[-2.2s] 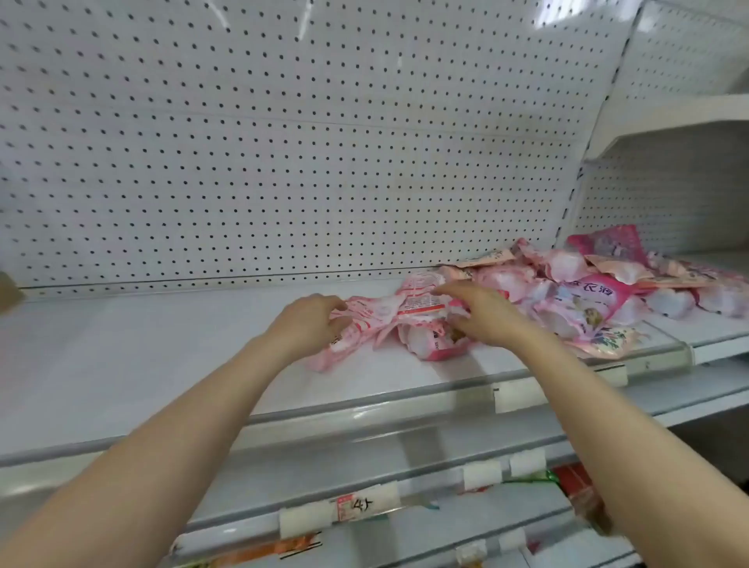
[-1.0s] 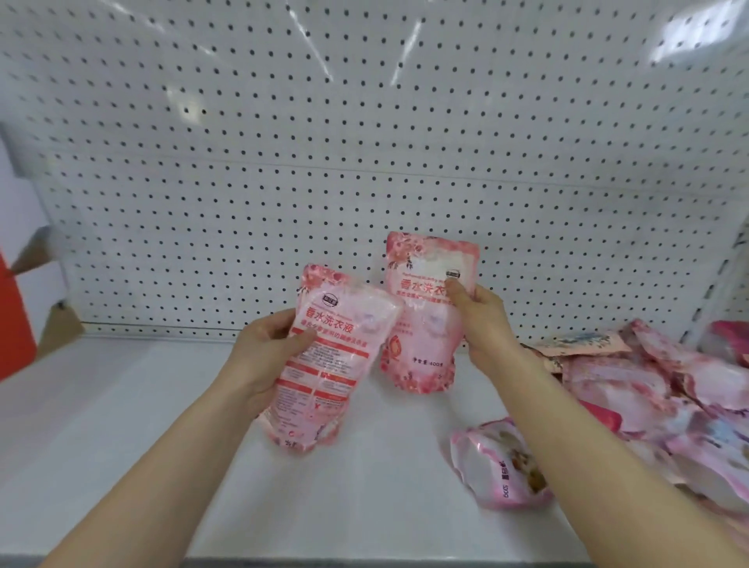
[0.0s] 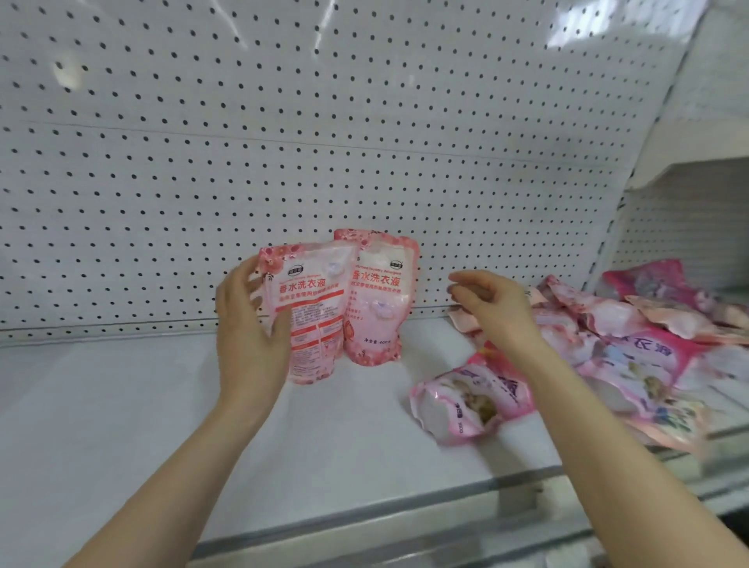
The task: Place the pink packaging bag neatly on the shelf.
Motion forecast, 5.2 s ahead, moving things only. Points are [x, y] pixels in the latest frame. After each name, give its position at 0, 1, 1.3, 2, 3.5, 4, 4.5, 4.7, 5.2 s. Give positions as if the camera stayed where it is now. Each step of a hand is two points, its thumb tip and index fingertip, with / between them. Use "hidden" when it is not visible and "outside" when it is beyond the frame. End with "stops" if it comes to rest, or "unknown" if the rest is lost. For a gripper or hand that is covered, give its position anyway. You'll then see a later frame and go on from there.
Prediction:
magenta baby-print detergent pouch: [474, 398] [439, 398] [417, 422] [415, 430] [381, 409] [365, 333] [376, 324] [390, 306] [390, 306]
light pink blossom detergent pouch: hidden [518, 344] [519, 384] [468, 397] [458, 310] stops
left hand: [283, 308]/[260, 262] [458, 407]/[428, 403] [420, 387]/[392, 382] [419, 392]/[413, 401] [372, 397]/[354, 347] [337, 387]/[321, 338] [344, 387]/[340, 344] [383, 388]/[389, 348] [551, 338]/[555, 312]
right hand: [456, 289]/[450, 277] [527, 335]/[519, 331] [505, 400]/[504, 405] [442, 347]/[445, 346] [400, 320]/[391, 317] [370, 269]/[368, 276] [429, 287]/[413, 255] [530, 285]/[519, 255] [633, 310]/[611, 304]

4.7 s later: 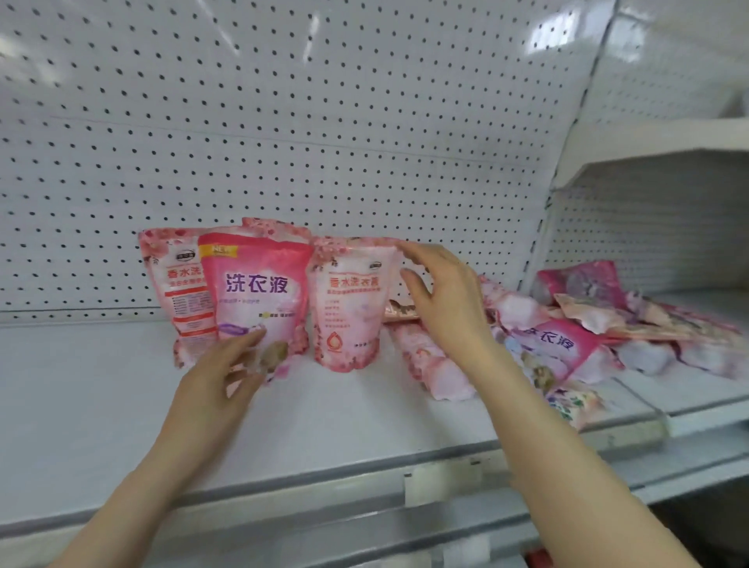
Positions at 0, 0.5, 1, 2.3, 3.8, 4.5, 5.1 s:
peach floral detergent pouch: [433, 299] [433, 299] [441, 300] [277, 365] [253, 353] stops
light pink blossom detergent pouch: [510, 305] [519, 307] [529, 325] [428, 289] [349, 315] stops
light pink blossom detergent pouch: [433, 363] [433, 363] [433, 363] [433, 363] [433, 363] [419, 394] [416, 394]
peach floral detergent pouch: hidden hidden hidden hidden [444, 305] [429, 286] [412, 298]
left hand: [262, 374]/[267, 333] [449, 330]/[457, 304] [419, 309]/[420, 304] [287, 303]/[287, 301] [474, 361]/[459, 329] [430, 392]/[421, 381] [420, 398]/[395, 375]
right hand: [409, 273]/[400, 244] [539, 305]/[521, 299] [545, 288]/[537, 298] [428, 239]/[433, 227] [483, 317]/[478, 326] [443, 250]/[430, 248] [423, 263]/[397, 247]

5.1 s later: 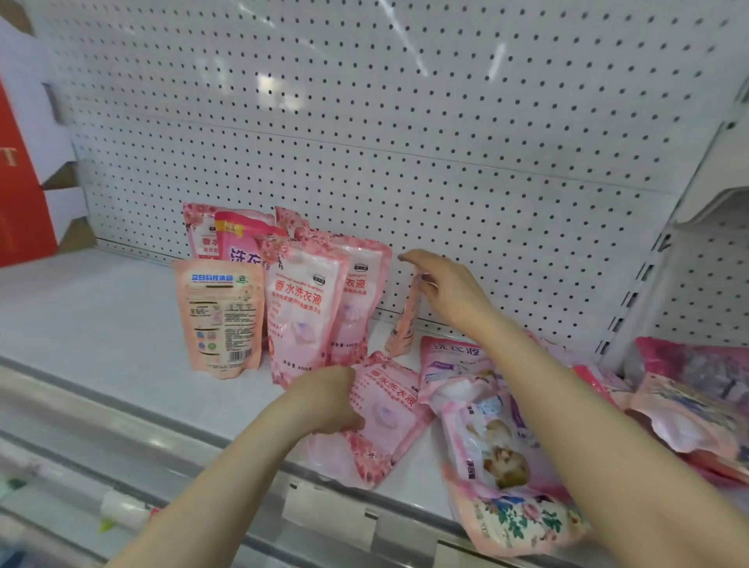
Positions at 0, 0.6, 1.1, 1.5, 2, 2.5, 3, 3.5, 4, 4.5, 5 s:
light pink blossom detergent pouch: [377, 419] [369, 419] [359, 364] [361, 341] [387, 337] stops
peach floral detergent pouch: [406, 316] [404, 300] hidden hidden hidden hidden hidden hidden hidden hidden hidden
magenta baby-print detergent pouch: [497, 443] [497, 443] [497, 443] [497, 443] [497, 443] [567, 446] [569, 417] [361, 376] [340, 369] [335, 377] [402, 388]
magenta baby-print detergent pouch: [456, 369] [456, 369] [456, 369] [456, 369] [456, 369] [456, 369] [444, 374] [435, 377] [441, 374] [433, 326] [439, 351]
left hand: [357, 420]/[351, 388] [338, 396]/[379, 366] [319, 371]/[314, 320] [327, 369]/[326, 340] [335, 371]/[334, 352] [513, 398]/[505, 383] [499, 396]/[475, 355] [328, 352]/[318, 339] [320, 348]/[308, 336] [321, 361]/[310, 346] [378, 359]/[371, 341]
right hand: [427, 281]/[402, 258] [403, 334]/[391, 344] [400, 283]/[399, 296] [366, 266]/[371, 278] [544, 296]/[537, 285] [586, 401]/[608, 422] [509, 318]/[507, 317] [455, 337]/[467, 333] [459, 313]/[462, 316] [429, 271]/[431, 271] [414, 302]/[403, 287]

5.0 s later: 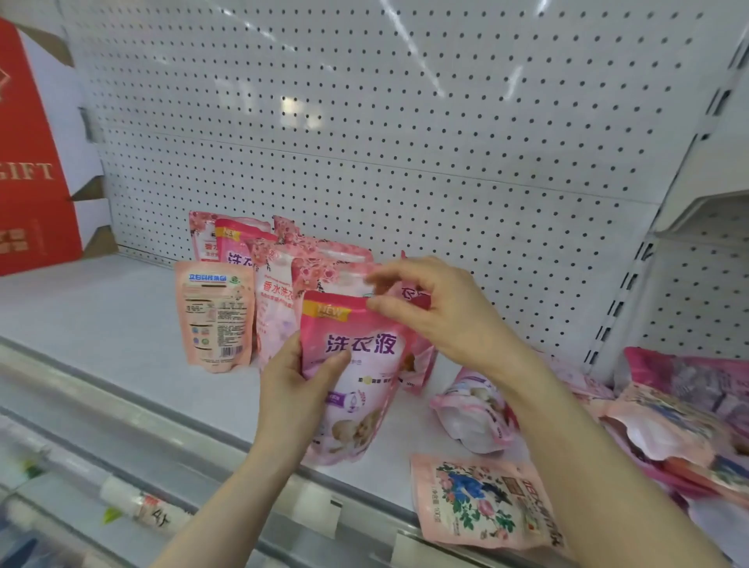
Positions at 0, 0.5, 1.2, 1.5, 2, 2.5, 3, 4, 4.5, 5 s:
magenta baby-print detergent pouch: [355, 375] [394, 355] [399, 338] stops
peach floral detergent pouch: [482, 502] [482, 502] [482, 502] [494, 499] [367, 460] [361, 452] [377, 446] [399, 420] [439, 395] [445, 394]
magenta baby-print detergent pouch: [474, 410] [474, 410] [475, 409] [469, 404] [479, 426] [474, 460] [473, 462] [471, 311] stops
left hand: [346, 353]/[340, 335] [385, 390]/[365, 342] [509, 505]/[493, 467] [496, 514]/[468, 454] [390, 468]/[365, 430] [368, 437]/[351, 415] [380, 428]/[365, 409] [400, 411]/[378, 391] [405, 420]/[395, 376] [468, 427]/[480, 394]
right hand: [370, 297]/[363, 284] [393, 278]/[391, 286] [501, 427]/[495, 421] [472, 426]/[465, 400] [496, 429]/[478, 432] [468, 396]/[459, 377] [447, 385]/[453, 390] [452, 327]/[450, 323] [463, 345]/[467, 351] [613, 375]/[630, 351]

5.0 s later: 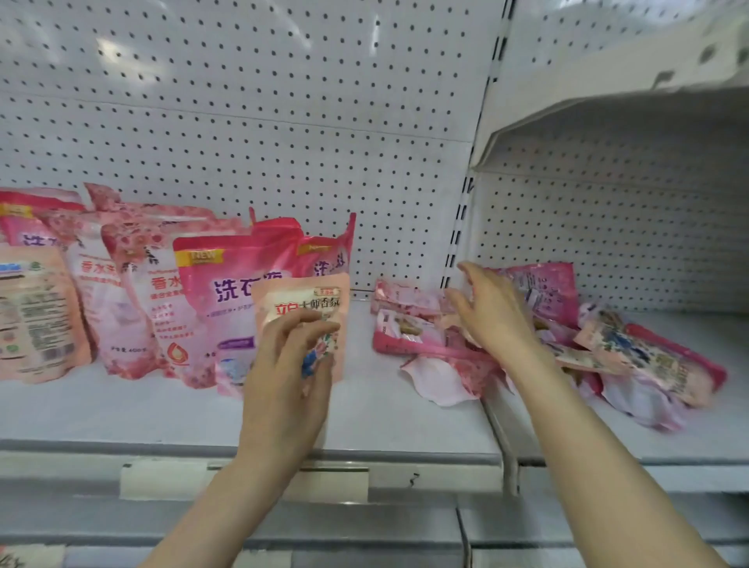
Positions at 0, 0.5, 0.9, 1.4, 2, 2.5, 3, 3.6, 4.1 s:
peach floral detergent pouch: [490, 332] [492, 343] [491, 334] [481, 312] [384, 344] [221, 375] [219, 368] [240, 365] [240, 365]
peach floral detergent pouch: [551, 353] [551, 353] [551, 353] [551, 353] [537, 329] [391, 365] [371, 352] [385, 341] [385, 341]
magenta baby-print detergent pouch: [415, 336] [415, 336] [415, 336] [415, 336] [415, 336] [415, 336] [415, 336] [415, 336] [444, 348]
left hand: [326, 359]/[331, 327] [439, 337]/[431, 338] [448, 337]/[430, 358] [481, 310]/[470, 308] [377, 338]/[376, 327] [218, 370]/[215, 351] [223, 363]/[201, 338] [237, 344]/[199, 290] [504, 397]/[489, 362]
right hand: [447, 289]/[459, 268] [491, 315]/[501, 316] [494, 314]/[494, 298] [535, 263]/[526, 272] [549, 281]/[552, 266] [382, 282]/[375, 278] [370, 311]/[373, 299] [460, 267]/[455, 287] [511, 352]/[496, 346]

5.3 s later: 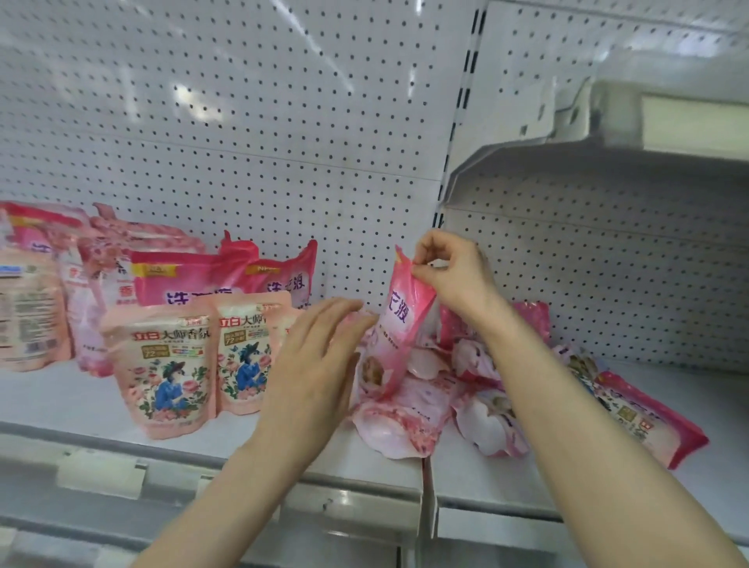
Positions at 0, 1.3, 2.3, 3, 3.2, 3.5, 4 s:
magenta baby-print detergent pouch: [396, 328] [340, 297] stops
peach floral detergent pouch: [427, 363] [410, 362] [379, 419] [330, 376] [343, 392] [337, 394] [338, 378]
light pink blossom detergent pouch: [384, 336] [384, 336] [403, 346] [418, 302] [405, 297] [393, 292] [389, 288]
left hand: [349, 350]/[364, 317] [389, 410]/[399, 386] [353, 415]/[368, 362] [295, 385]/[306, 331] [302, 389]/[315, 334] [295, 387]/[313, 347] [296, 383]/[297, 339]
right hand: [418, 273]/[418, 267] [407, 370]/[406, 356] [439, 360]/[433, 362] [407, 245]/[405, 250] [377, 255]/[380, 230] [401, 269]/[398, 256] [343, 343]/[358, 345]

